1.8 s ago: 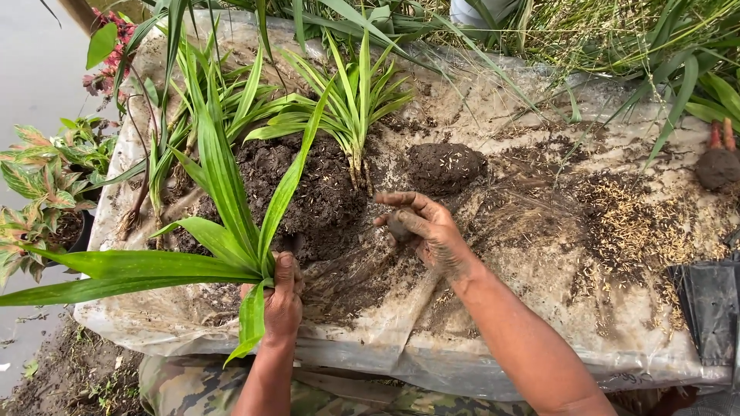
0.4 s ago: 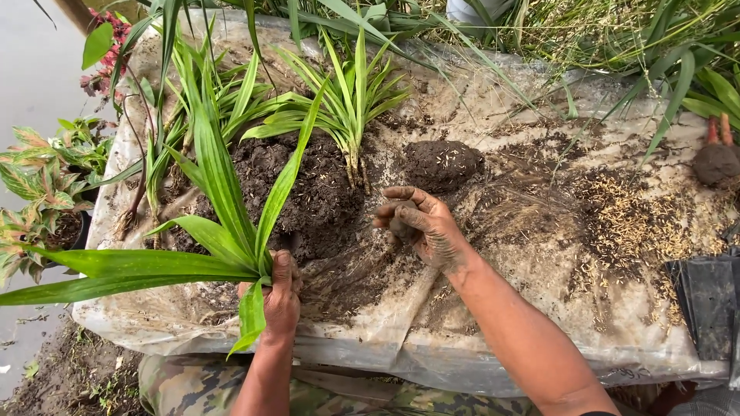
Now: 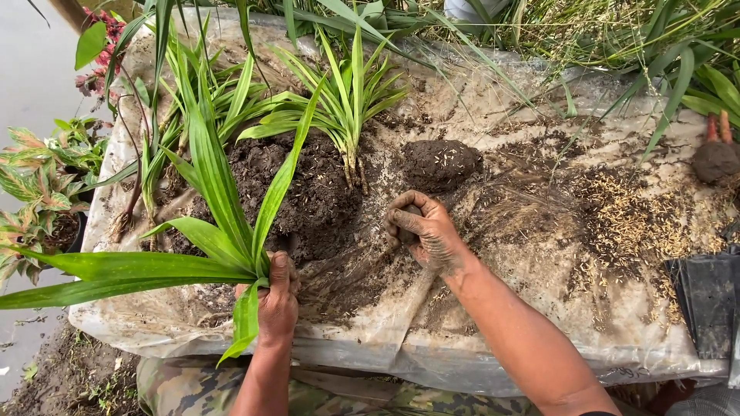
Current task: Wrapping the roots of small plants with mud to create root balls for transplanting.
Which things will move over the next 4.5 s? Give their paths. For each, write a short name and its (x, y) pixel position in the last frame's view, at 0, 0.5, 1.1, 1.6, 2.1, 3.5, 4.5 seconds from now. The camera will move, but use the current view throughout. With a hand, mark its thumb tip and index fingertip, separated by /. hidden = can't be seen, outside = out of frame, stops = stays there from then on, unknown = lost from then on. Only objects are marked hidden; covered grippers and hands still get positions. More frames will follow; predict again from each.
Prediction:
right hand: (394, 213)/(395, 207) (401, 204)/(405, 227) (392, 211)/(394, 209) (398, 201)/(393, 226) (388, 214)/(389, 205) (413, 198)/(411, 223) (410, 201)/(399, 221)

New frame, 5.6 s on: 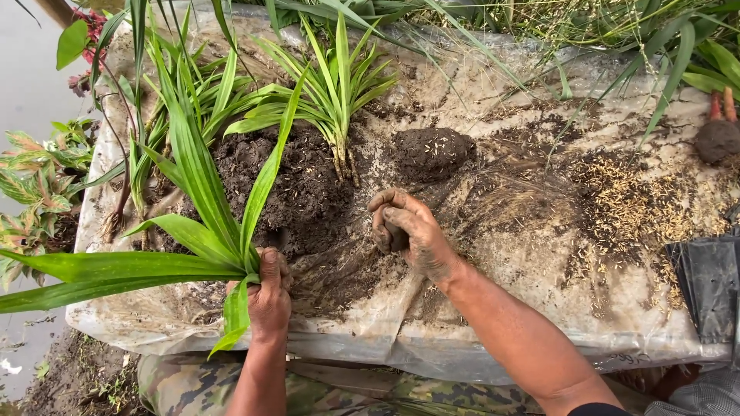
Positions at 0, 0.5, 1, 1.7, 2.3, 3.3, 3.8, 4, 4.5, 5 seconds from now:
broad-leaved green seedling: (215, 240) (214, 240) (157, 246) (166, 252) (189, 253) (199, 252) (208, 246) (217, 245) (224, 247) (236, 227)
small smooth mud ball: (395, 233) (389, 224) (347, 246) (294, 286) (288, 300) (284, 301) (288, 296) (290, 295) (295, 293) (314, 289)
left hand: (272, 254)/(277, 260) (273, 254)/(277, 263) (219, 263)/(258, 283) (224, 270)/(266, 273) (244, 268)/(280, 267) (245, 279)/(279, 270) (242, 282)/(284, 257) (253, 289)/(281, 250) (259, 288)/(266, 237) (313, 293)/(293, 238)
right hand: (386, 215)/(374, 206) (383, 203)/(373, 187) (343, 270)/(338, 229) (303, 305)/(302, 266) (297, 318)/(297, 283) (302, 322)/(296, 298) (298, 325)/(291, 280) (296, 322)/(293, 276) (290, 320)/(297, 268) (311, 315)/(311, 264)

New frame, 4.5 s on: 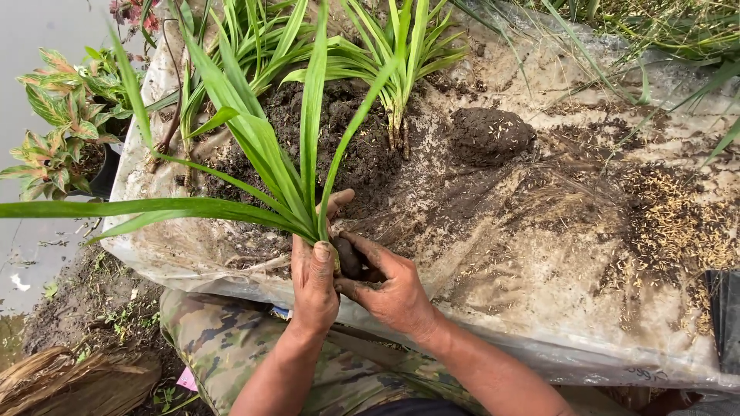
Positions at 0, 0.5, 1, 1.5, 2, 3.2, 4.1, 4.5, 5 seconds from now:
broad-leaved green seedling: (289, 199) (294, 182) (325, 172) (312, 156) (308, 165) (297, 184) (130, 197) (135, 196) (157, 197)
small smooth mud ball: (347, 258) (364, 257) (372, 252) (365, 252) (366, 245) (349, 270) (242, 244) (241, 241) (248, 234)
left hand: (322, 245)/(328, 196) (364, 261)/(351, 202) (376, 258)/(373, 220) (367, 246)/(367, 212) (370, 242)/(368, 227) (373, 248)/(375, 236) (237, 209)/(240, 215) (235, 206)/(239, 214) (249, 201)/(253, 211)
right hand: (333, 284)/(346, 234) (358, 282)/(361, 232) (370, 270)/(369, 230) (367, 285)/(365, 225) (364, 267)/(368, 228) (356, 279)/(355, 240) (466, 171)/(481, 139) (491, 142)/(520, 103) (515, 133)/(517, 99)

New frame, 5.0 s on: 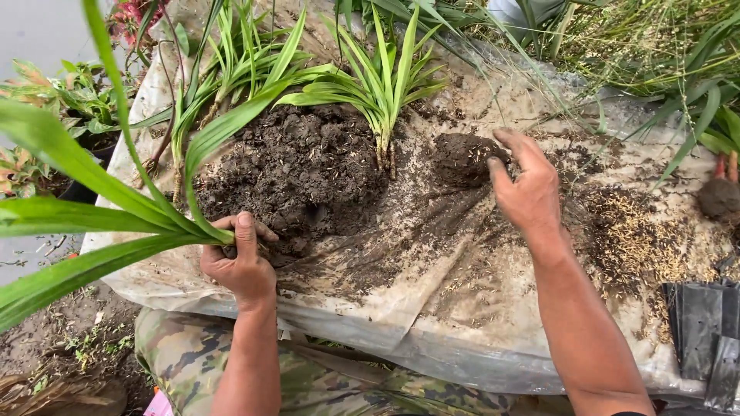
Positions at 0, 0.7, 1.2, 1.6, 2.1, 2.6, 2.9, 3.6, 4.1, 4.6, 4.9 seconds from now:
broad-leaved green seedling: (145, 208) (150, 202) (144, 204) (155, 203) (160, 208) (178, 212) stops
small smooth mud ball: (238, 247) (246, 242) (242, 243) (244, 243) (246, 248) (251, 254) (250, 251) stops
small rough mud clump: hidden (329, 104) (328, 97) (403, 183) (419, 212) (411, 211) (404, 206) (401, 205) (398, 205) (420, 200) (426, 211)
right hand: (495, 159)/(497, 129) (323, 116)/(328, 98) (339, 87)/(342, 84) (423, 195)/(413, 178) (432, 218)/(432, 209) (426, 220)/(437, 208) (422, 207)/(418, 197) (410, 207)/(423, 199) (409, 200)/(413, 194) (415, 201)/(411, 189) (446, 212)/(438, 201)

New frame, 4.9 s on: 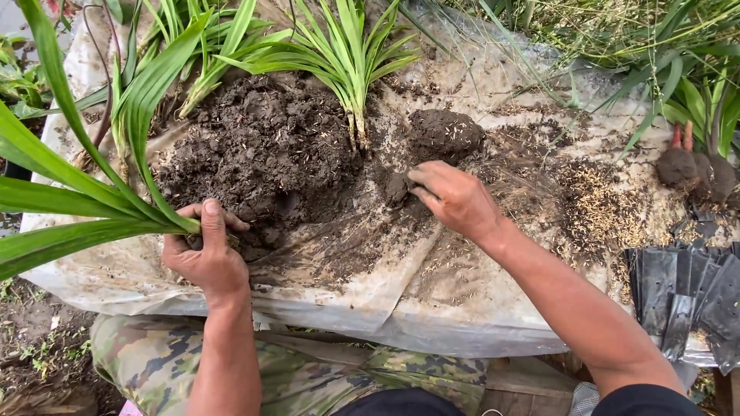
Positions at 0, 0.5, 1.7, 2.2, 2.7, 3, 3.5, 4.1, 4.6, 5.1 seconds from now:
broad-leaved green seedling: (110, 199) (115, 202) (127, 203) (127, 198) (120, 198) (121, 199) (116, 198) (119, 202) (126, 204) (116, 204)
small rough mud clump: (395, 187) (392, 190) (383, 188) (383, 188) (383, 188) (383, 188) (383, 188) (380, 187) (380, 191) (422, 169)
right hand: (416, 188)/(407, 177) (408, 198)/(407, 189) (459, 178)/(465, 161) (467, 152)/(469, 136) (473, 163)/(484, 145) (478, 167)/(489, 150) (522, 162)/(529, 154) (397, 189)/(390, 173) (378, 203)/(379, 179) (424, 150)/(412, 139)

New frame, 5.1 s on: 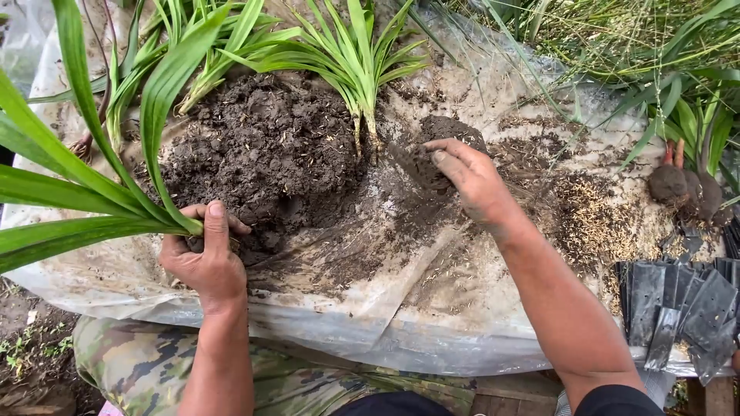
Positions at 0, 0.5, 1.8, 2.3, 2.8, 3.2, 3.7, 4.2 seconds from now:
broad-leaved green seedling: (110, 199) (112, 198) (125, 197) (117, 199) (120, 199) (122, 202) (126, 201) (133, 198)
small rough mud clump: (425, 176) (409, 206) (390, 202) (385, 206) (387, 204) (392, 217) stops
right hand: (433, 158)/(420, 146) (406, 227)/(408, 195) (399, 191)/(384, 178) (396, 205)/(386, 192) (401, 200)/(393, 183) (418, 216)/(410, 214) (406, 216)/(407, 199) (400, 221)/(410, 195)

